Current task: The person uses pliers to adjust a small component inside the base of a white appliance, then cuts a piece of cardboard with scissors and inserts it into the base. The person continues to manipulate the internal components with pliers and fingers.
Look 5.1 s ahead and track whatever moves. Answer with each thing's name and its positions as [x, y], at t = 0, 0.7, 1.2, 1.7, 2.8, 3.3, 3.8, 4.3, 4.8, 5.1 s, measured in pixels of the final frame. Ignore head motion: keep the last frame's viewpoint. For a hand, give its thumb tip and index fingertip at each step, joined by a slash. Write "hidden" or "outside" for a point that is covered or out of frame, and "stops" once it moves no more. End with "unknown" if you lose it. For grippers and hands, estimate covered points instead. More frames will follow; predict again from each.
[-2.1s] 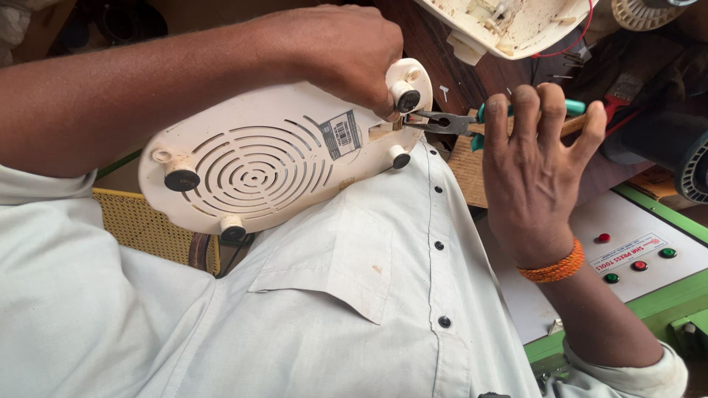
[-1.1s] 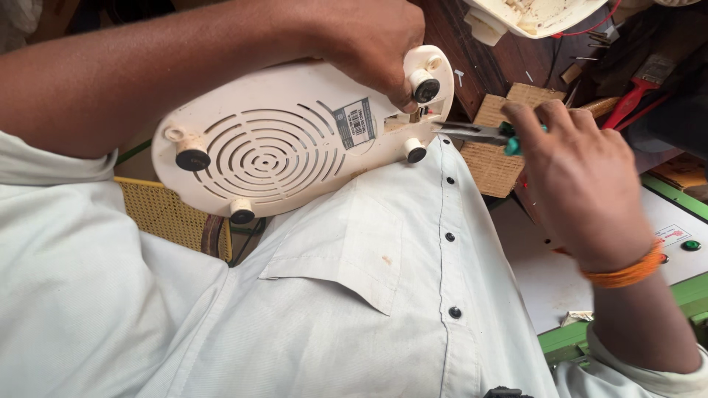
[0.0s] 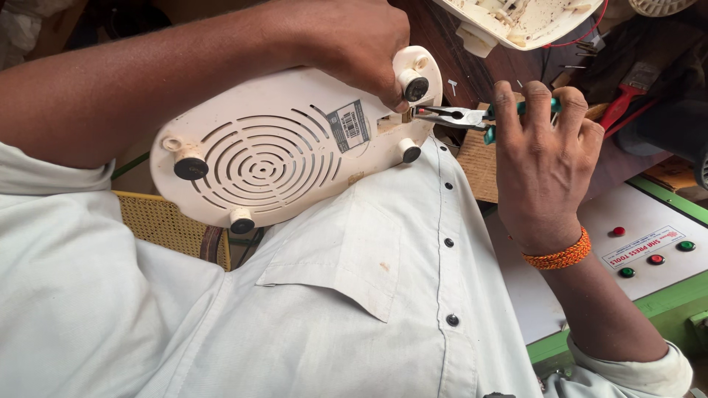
green-handled pliers: [485, 119] [483, 120] [475, 123] [473, 128] [484, 130] [492, 143] [488, 134] [477, 127] [471, 125] [480, 136]
left hand: [388, 110]/[379, 82] [387, 111]/[375, 82] [381, 109]/[369, 82] [386, 114]/[378, 84] [402, 110]/[391, 85] [402, 116]/[404, 94] [401, 113]/[407, 91] [400, 113]/[395, 88] [393, 110]/[388, 85] [395, 113]/[396, 89]
right hand: [523, 128]/[510, 87] [517, 125]/[516, 83] [500, 139]/[494, 83] [483, 156]/[436, 105] [523, 143]/[511, 114] [498, 164]/[503, 142] [524, 153]/[518, 95] [516, 148]/[510, 83] [511, 149]/[502, 99] [497, 144]/[503, 128]

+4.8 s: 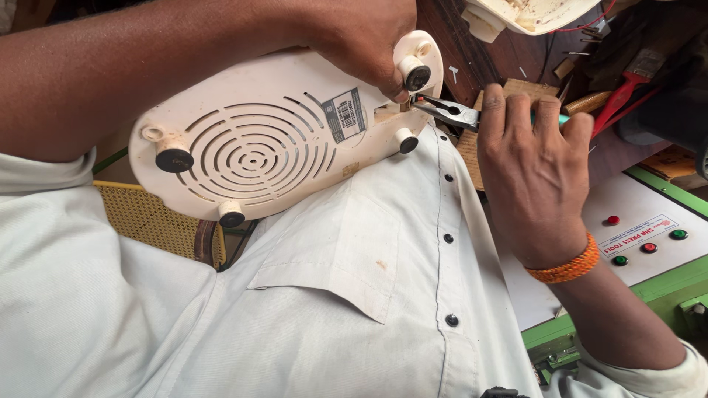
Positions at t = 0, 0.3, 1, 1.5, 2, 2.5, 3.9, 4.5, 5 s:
white vented base plate: [288, 130] [287, 129] [300, 105] [390, 68] [391, 68] [389, 63] [466, 50] outside outside
green-handled pliers: [473, 118] [481, 129] [536, 100] [554, 108] stops
left hand: [391, 100]/[387, 73] [393, 103]/[395, 78] [351, 90]/[384, 55] [433, 22]/outside [471, 12]/outside outside [383, 53]/[463, 10] [446, 14]/[527, 86] [448, 95]/outside
right hand: [511, 143]/[504, 91] [497, 138]/[504, 121] [529, 86]/[561, 77] [581, 95]/[576, 86] [512, 8]/outside outside [585, 57]/[587, 45] [570, 54]/outside [545, 38]/outside

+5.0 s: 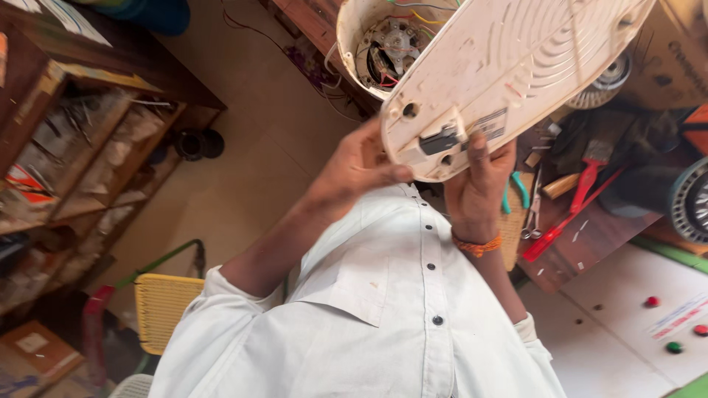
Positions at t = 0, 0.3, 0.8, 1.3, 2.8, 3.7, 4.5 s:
white vented base plate: [511, 80] [504, 55] [514, 56] [516, 61] [496, 67] [502, 84] [515, 86]
left hand: [409, 175]/[411, 102] [419, 151]/[421, 123] [427, 153]/[426, 127] [423, 161]/[424, 134] [422, 159]/[422, 130] [420, 171]/[418, 134] [427, 178]/[414, 143]
right hand: [478, 138]/[489, 106] [459, 137]/[474, 108] [463, 135]/[479, 110] [461, 142]/[478, 115] [466, 142]/[469, 119] [487, 152]/[477, 116] [471, 157]/[494, 121]

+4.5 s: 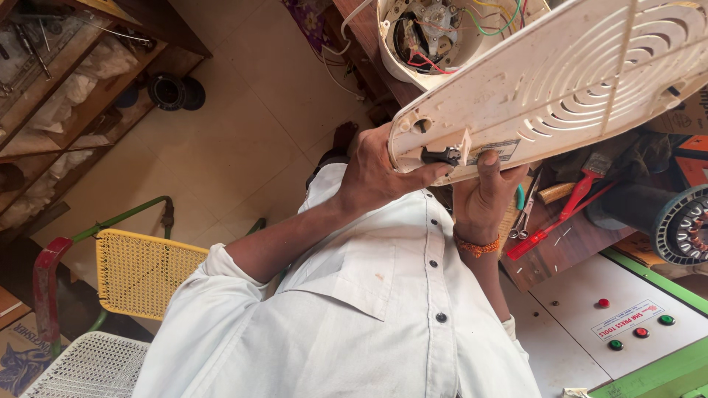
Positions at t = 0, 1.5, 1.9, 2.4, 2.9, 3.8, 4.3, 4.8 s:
white vented base plate: [553, 88] [550, 73] [513, 78] [509, 85] [519, 142] [473, 142] [487, 144] [492, 149]
left hand: [445, 172]/[435, 132] [438, 169]/[443, 142] [419, 144]/[427, 124] [406, 137]/[410, 121] [425, 147]/[433, 114] [446, 113]/[447, 87] [459, 124]/[449, 83] [459, 151]/[460, 83]
right hand: [490, 156]/[515, 121] [480, 153]/[496, 115] [477, 139]/[490, 109] [465, 152]/[461, 135] [534, 189]/[541, 187] [437, 154]/[467, 148] [441, 155]/[473, 153] [449, 157]/[475, 151]

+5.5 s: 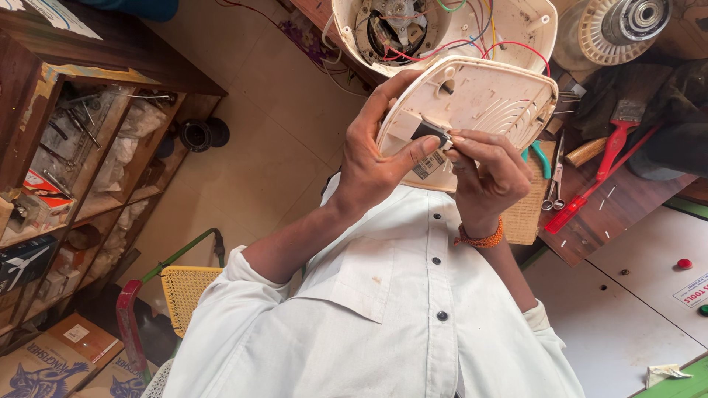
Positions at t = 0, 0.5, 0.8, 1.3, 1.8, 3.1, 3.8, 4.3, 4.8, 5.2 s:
white vented base plate: [470, 119] [477, 118] [480, 113] [473, 116] [179, 13] [338, 44] outside outside outside outside
red wire: [533, 50] [533, 50] [533, 50] [533, 50] [533, 50] [575, 65] [525, 81] [541, 100] [538, 75] [544, 68]
left hand: [437, 142]/[416, 79] [444, 147]/[423, 77] [442, 145]/[422, 73] [425, 132]/[405, 73] [47, 112]/[48, 29] [225, 129]/[240, 94] outside [316, 46]/[316, 33] [307, 24]/[305, 9] [284, 19]/outside
right hand: [444, 147]/[459, 140] [456, 150]/[465, 146] [452, 144]/[460, 141] [505, 150]/[511, 147] [557, 174]/[533, 167] [647, 100]/[655, 98] [536, 117]/[494, 91] [662, 100]/[674, 61] [615, 58]/[670, 25] [685, 36]/[691, 5]

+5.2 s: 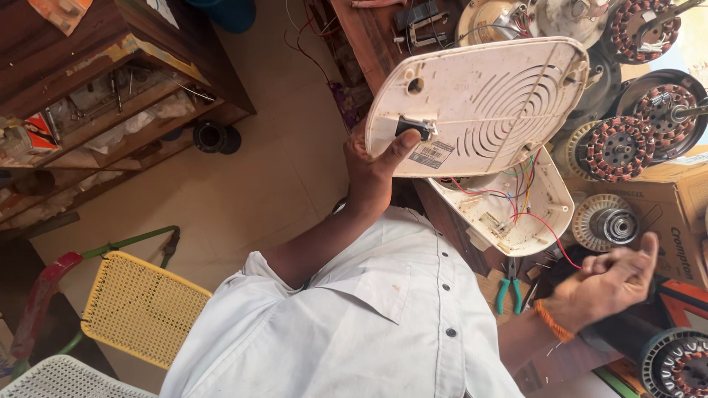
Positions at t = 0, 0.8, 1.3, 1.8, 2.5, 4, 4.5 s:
white vented base plate: [478, 107] [504, 125] [528, 144] [538, 154] [567, 167] [549, 188] [557, 195]
red wire: [551, 232] [477, 191] [491, 195] [493, 204] hidden hidden hidden
left hand: [414, 136]/[409, 113] [444, 180]/[432, 147] [458, 200]/[447, 163] [462, 211]/[454, 171] [484, 223]/[483, 184] [470, 237]/[468, 203] [480, 237]/[492, 212]
right hand: [653, 260]/[658, 240] [496, 189]/[507, 182] [492, 195]/[498, 189] [495, 203]/[499, 192] [504, 213]/[512, 203] [492, 237]/[497, 227] [495, 234]/[501, 235]

